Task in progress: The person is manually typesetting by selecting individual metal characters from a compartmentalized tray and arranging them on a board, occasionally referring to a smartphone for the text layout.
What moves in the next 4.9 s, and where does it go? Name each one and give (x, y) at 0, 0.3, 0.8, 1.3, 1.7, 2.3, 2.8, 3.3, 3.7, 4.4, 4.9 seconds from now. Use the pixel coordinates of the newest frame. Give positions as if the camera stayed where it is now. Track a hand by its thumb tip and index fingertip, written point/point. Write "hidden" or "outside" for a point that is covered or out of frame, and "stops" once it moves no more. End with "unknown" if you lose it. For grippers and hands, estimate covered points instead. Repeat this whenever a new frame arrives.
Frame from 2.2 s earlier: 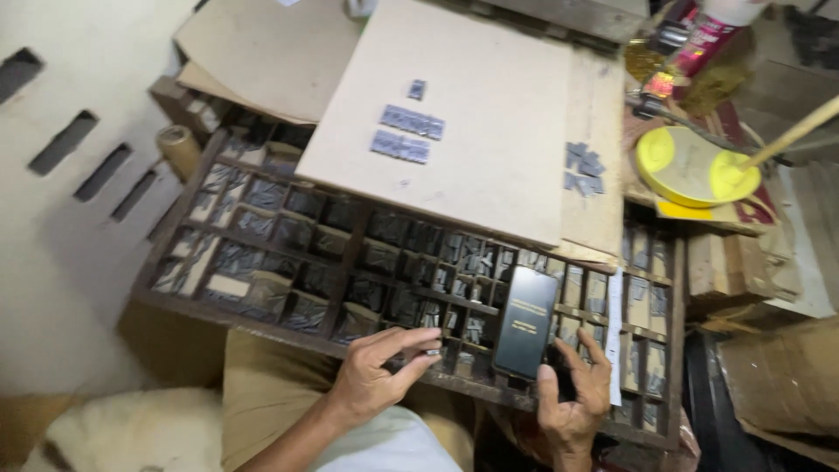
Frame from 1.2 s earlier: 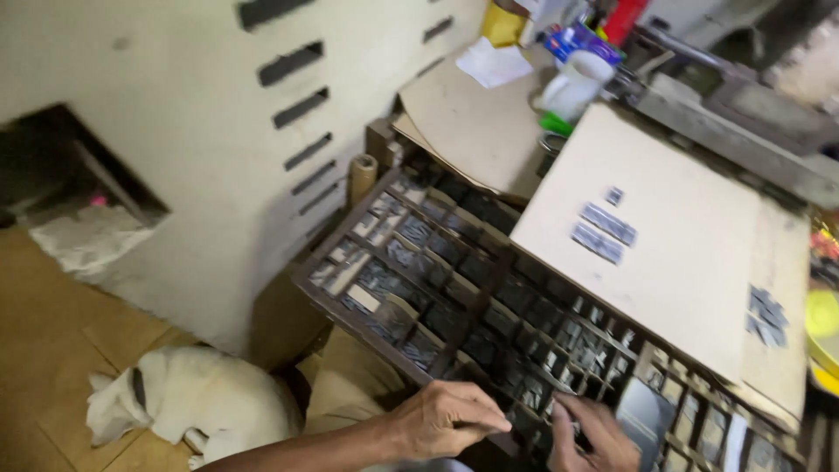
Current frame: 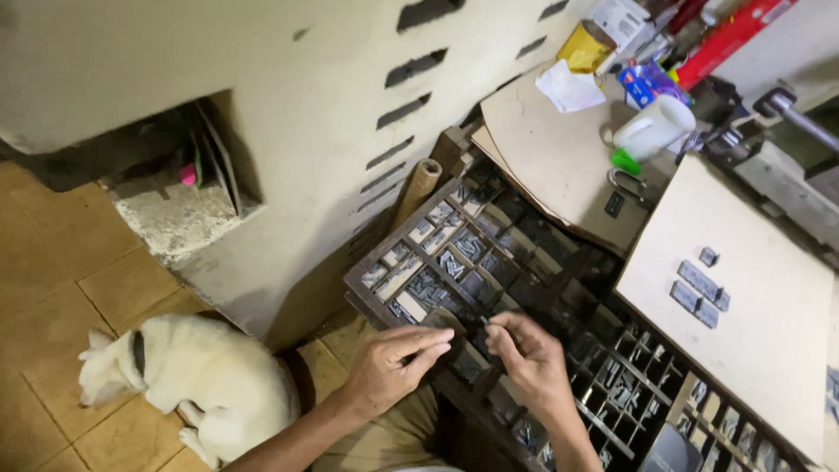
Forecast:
short row of metal type: hidden (480, 365) (499, 382) hidden hidden hidden (475, 435) hidden hidden hidden (535, 442)
single metal type piece: (482, 320) (503, 363) (509, 387) hidden hidden hidden hidden hidden hidden hidden hidden
left hand: (449, 351)/(453, 335) (483, 375)/(490, 347) (504, 395)/(509, 372) (505, 440)/(516, 422) (457, 429)/(473, 415) (434, 396)/(439, 388) (465, 439)/(479, 416) (467, 448)/(480, 435) (474, 435)/(484, 422) (476, 431)/(485, 418) (530, 448)/(549, 424)
right hand: (493, 330)/(488, 332) (516, 373)/(508, 353) (521, 392)/(510, 377) (503, 420)/(496, 414) (479, 402)/(469, 396) (454, 352)/(453, 357) (482, 432)/(469, 434) (504, 408)/(503, 415) (506, 407)/(503, 411) (503, 407)/(499, 405) (555, 447)/(547, 435)

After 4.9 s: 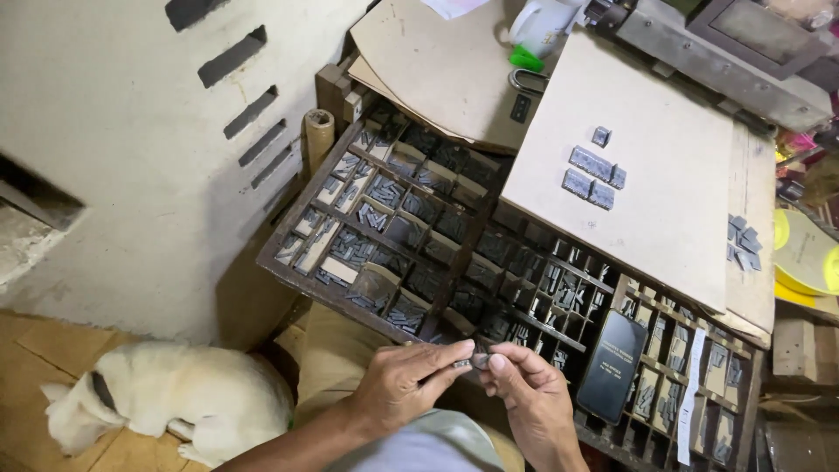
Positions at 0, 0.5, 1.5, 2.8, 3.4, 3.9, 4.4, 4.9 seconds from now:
short row of metal type: (463, 364) (479, 377) hidden (627, 142) (599, 140) (592, 135) (591, 135) (606, 140)
left hand: (464, 370)/(469, 344) (485, 385)/(495, 352) (489, 350)/(498, 318) (425, 292)/(425, 253) (542, 127)/(575, 129) (566, 116)/(592, 109) (591, 135)/(628, 96) (614, 143)/(662, 91)
right hand: (495, 362)/(489, 352) (489, 372)/(479, 364) (505, 314)/(512, 321) (628, 134)/(618, 142) (616, 132)/(601, 128) (615, 140)/(612, 113) (595, 150)/(601, 96) (622, 152)/(627, 105)

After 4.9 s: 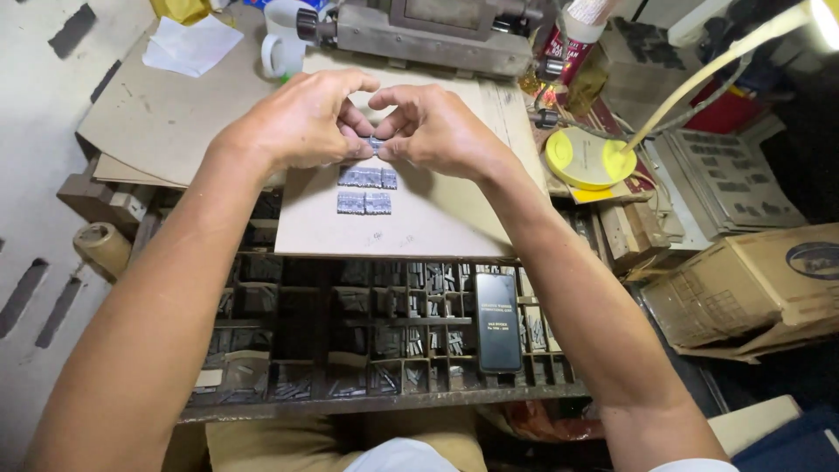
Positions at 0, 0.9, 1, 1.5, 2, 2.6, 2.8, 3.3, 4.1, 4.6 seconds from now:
left hand: (360, 153)/(382, 90) (345, 143)/(377, 109) (345, 136)/(376, 99) (251, 156)/(259, 102) (179, 358)/(169, 333) (185, 357)/(178, 336) (184, 359)/(178, 337) (189, 362)/(191, 337) (190, 387)/(200, 356) (190, 390)/(202, 362)
right hand: (383, 153)/(368, 109) (379, 134)/(364, 110) (386, 132)/(361, 109) (531, 128)/(519, 110) (575, 317)/(555, 322) (595, 334)/(570, 346) (595, 335)/(572, 348) (592, 326)/(568, 357) (451, 336)/(445, 319) (426, 314)/(412, 310)

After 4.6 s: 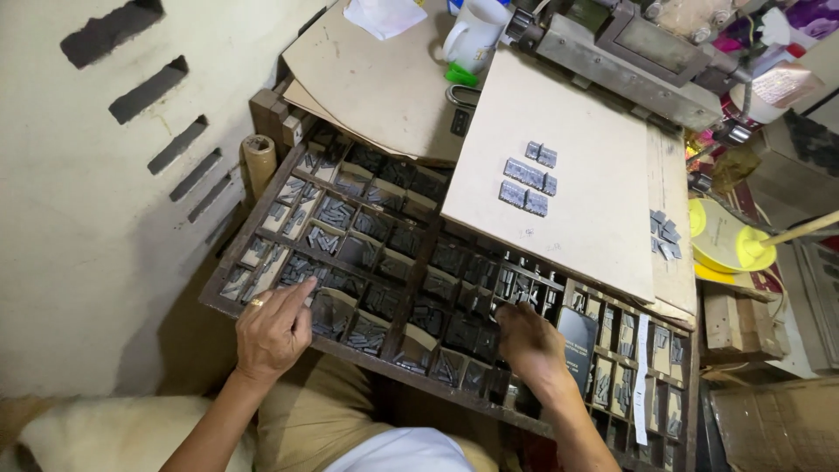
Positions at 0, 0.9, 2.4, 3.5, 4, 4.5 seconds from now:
left hand: (293, 301)/(312, 281) (309, 300)/(317, 279) (478, 351)/(489, 333) (538, 425)/(547, 383) (618, 440)/(621, 387) (608, 447)/(635, 377)
right hand: (511, 321)/(494, 313) (506, 327)/(502, 315) (611, 348)/(617, 334) (546, 388)/(532, 383) unknown

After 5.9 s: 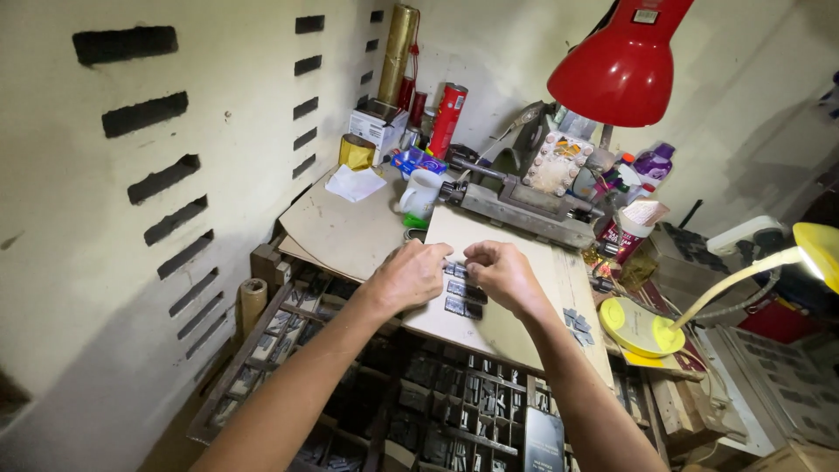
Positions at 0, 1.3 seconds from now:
right hand: (468, 271)/(464, 256) (471, 273)/(468, 280)

